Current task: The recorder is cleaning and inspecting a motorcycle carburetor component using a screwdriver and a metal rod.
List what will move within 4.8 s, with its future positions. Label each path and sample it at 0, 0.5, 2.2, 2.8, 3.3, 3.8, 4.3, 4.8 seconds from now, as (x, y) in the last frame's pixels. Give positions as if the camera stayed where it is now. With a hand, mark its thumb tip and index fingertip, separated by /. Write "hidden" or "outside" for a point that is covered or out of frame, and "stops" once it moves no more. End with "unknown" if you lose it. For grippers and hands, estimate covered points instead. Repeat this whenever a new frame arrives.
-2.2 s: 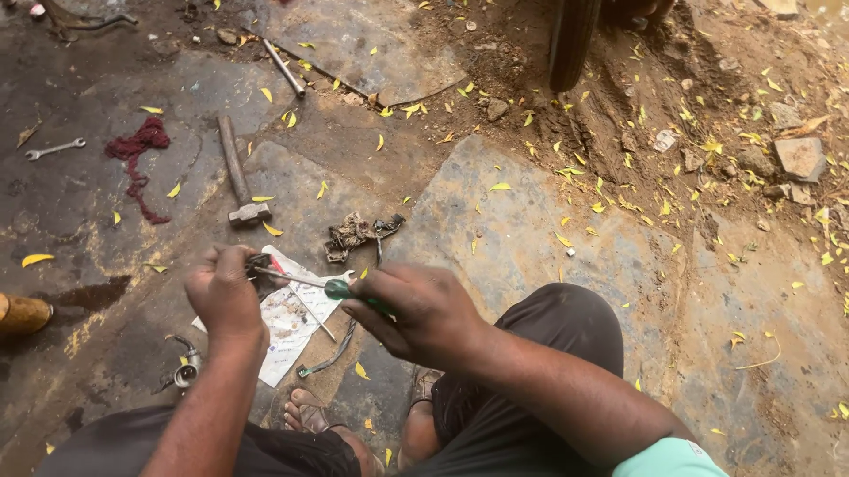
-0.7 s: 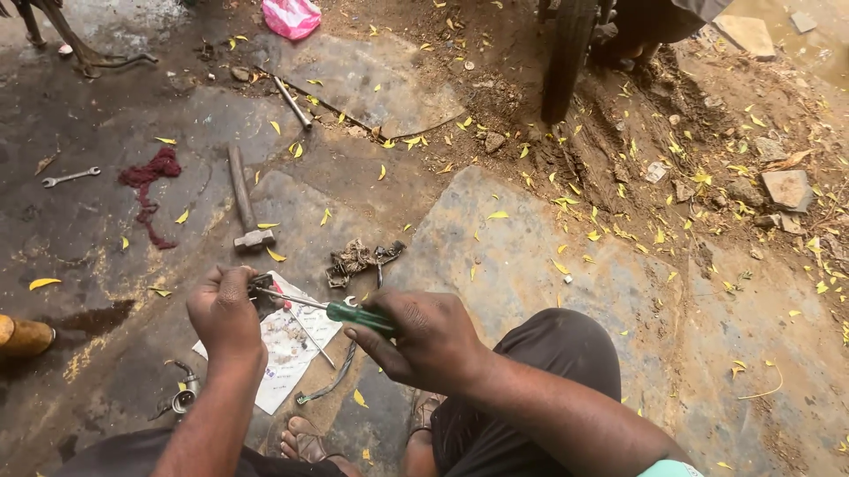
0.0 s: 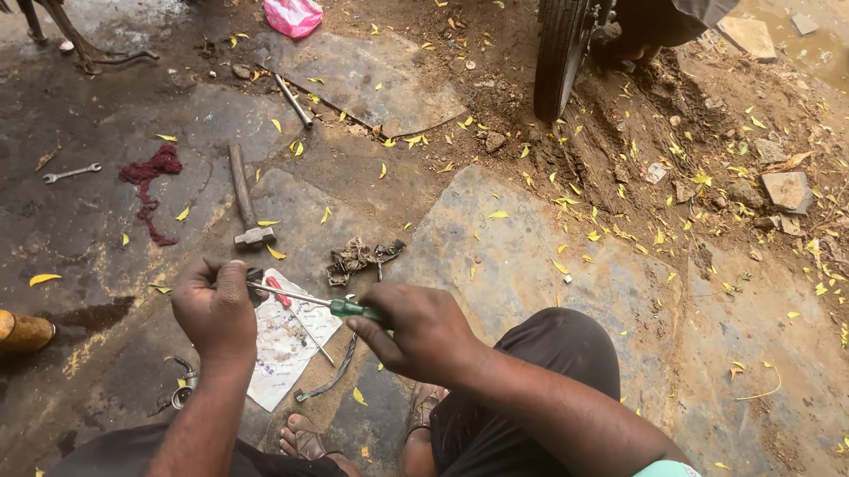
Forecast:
green-handled screwdriver: (330, 305) (340, 317) (343, 309) (301, 290) (256, 270) (236, 317) (281, 269) (234, 310)
small dark carburetor part: (255, 282) (251, 277) (242, 265) hidden hidden hidden hidden hidden
left hand: (231, 265)/(237, 277) (251, 263)/(250, 278) (231, 248)/(243, 245) (163, 212)/(166, 216) (137, 248)/(140, 229) (114, 278)/(144, 264) (160, 254)/(188, 247) (143, 236)/(153, 239)
right hand: (348, 322)/(363, 311) (350, 318)/(358, 327) (350, 315)/(348, 320) unknown

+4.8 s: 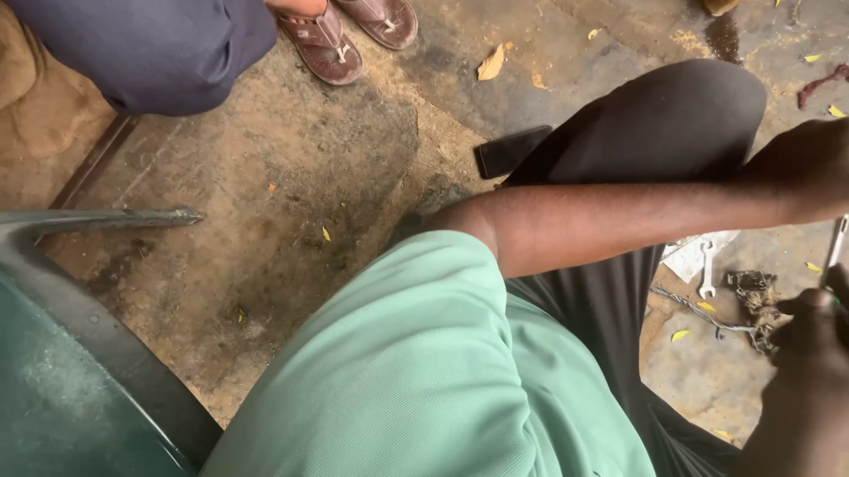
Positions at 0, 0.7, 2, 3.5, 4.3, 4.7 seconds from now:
green-handled screwdriver: (825, 284) (812, 287) (830, 270) (773, 257) stops
left hand: outside outside/(831, 184) outside (823, 117)/outside (815, 120)/(848, 135) (818, 126)/outside
right hand: (818, 296)/(846, 275) (809, 297)/(792, 278) (813, 283)/(845, 264) (755, 275)/(781, 252) stops

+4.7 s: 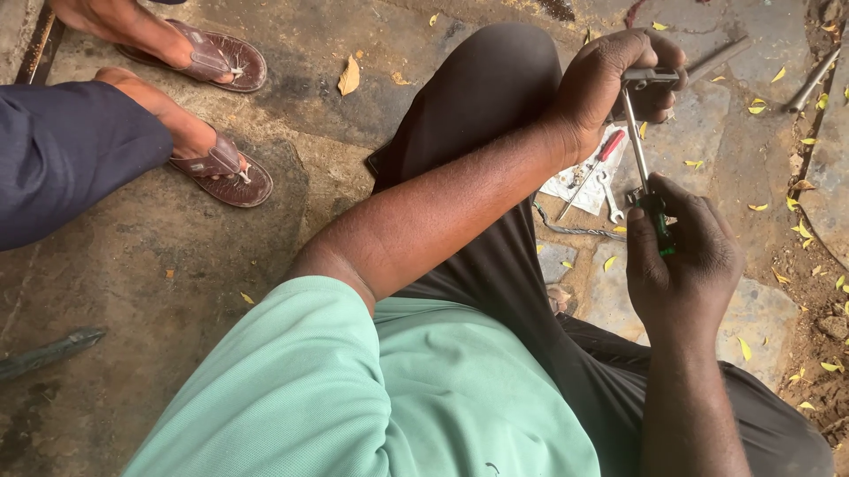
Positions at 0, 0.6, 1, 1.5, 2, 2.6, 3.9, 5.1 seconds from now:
green-handled screwdriver: (646, 189) (647, 189) (649, 191) (649, 186) (634, 199) (662, 225) (638, 210) (689, 223)
small dark carburetor part: (650, 82) (651, 86) (652, 87) (659, 96) (650, 110) hidden (632, 136) (630, 131)
left hand: (648, 57)/(679, 62) (647, 59)/(676, 65) (650, 63)/(682, 69) (660, 62)/(680, 81) (659, 76)/(663, 101) (681, 91)/(690, 106) (645, 115)/(648, 134) (667, 90)/(650, 122)
right hand: (639, 210)/(653, 181) (639, 206)/(655, 188) (644, 206)/(657, 190) (643, 210)/(647, 185) (627, 217)/(646, 194) (640, 246)/(662, 226) (632, 210)/(635, 195) (673, 235)/(686, 217)

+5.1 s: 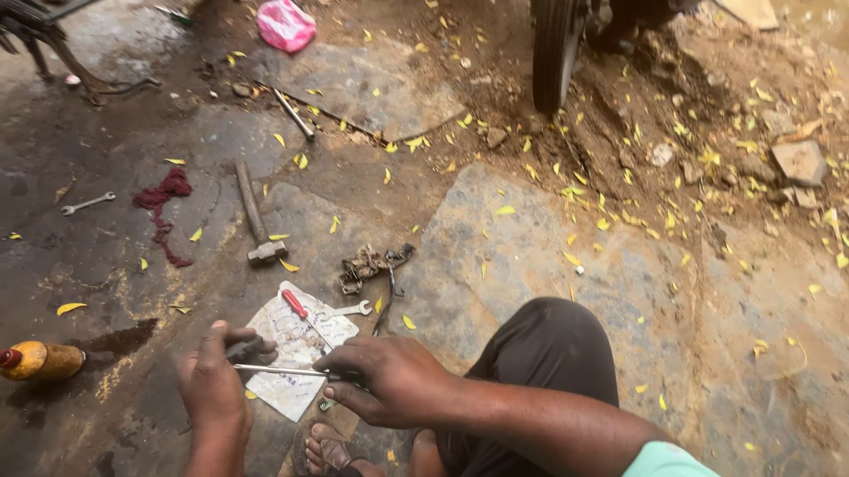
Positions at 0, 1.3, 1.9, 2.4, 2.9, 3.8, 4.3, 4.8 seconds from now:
green-handled screwdriver: (325, 374) (328, 352) (331, 349) (340, 359) (329, 354) (331, 370) (323, 369) (333, 373)
small dark carburetor part: (248, 352) (256, 326) (259, 327) (264, 325) (262, 330) (257, 338) (245, 339) (255, 346)
left hand: (216, 324)/(246, 330) (220, 304)/(247, 307) (224, 301)/(251, 307) (232, 307)/(245, 322) (233, 328)/(231, 314) (227, 330)/(215, 316) (216, 333)/(182, 323) (221, 337)/(190, 322)
right hand: (330, 396)/(321, 371) (339, 369)/(330, 344) (336, 366)/(327, 339) (344, 356)/(335, 354) (329, 369)/(319, 342) (338, 367)/(314, 361) (334, 366)/(317, 364) (334, 387)/(321, 357)

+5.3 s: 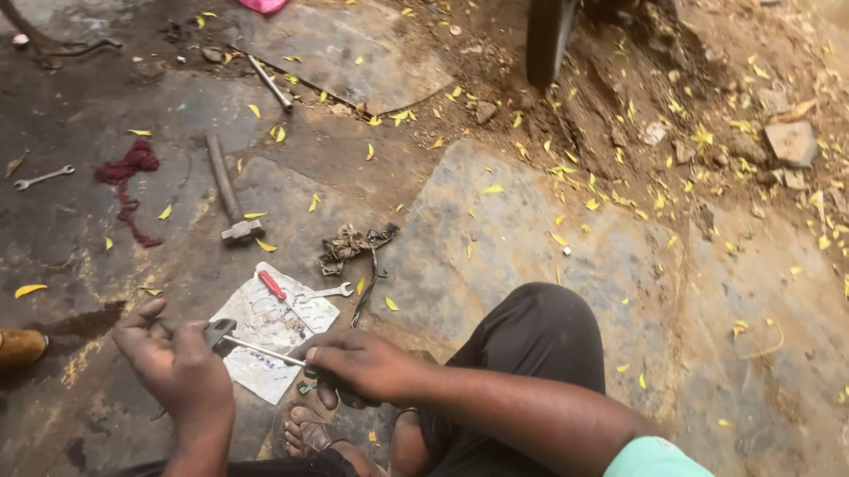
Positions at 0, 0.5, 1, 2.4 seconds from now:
left hand: (192, 324)/(162, 305) (196, 325)/(171, 301) (199, 321)/(180, 300) (195, 317)/(179, 296)

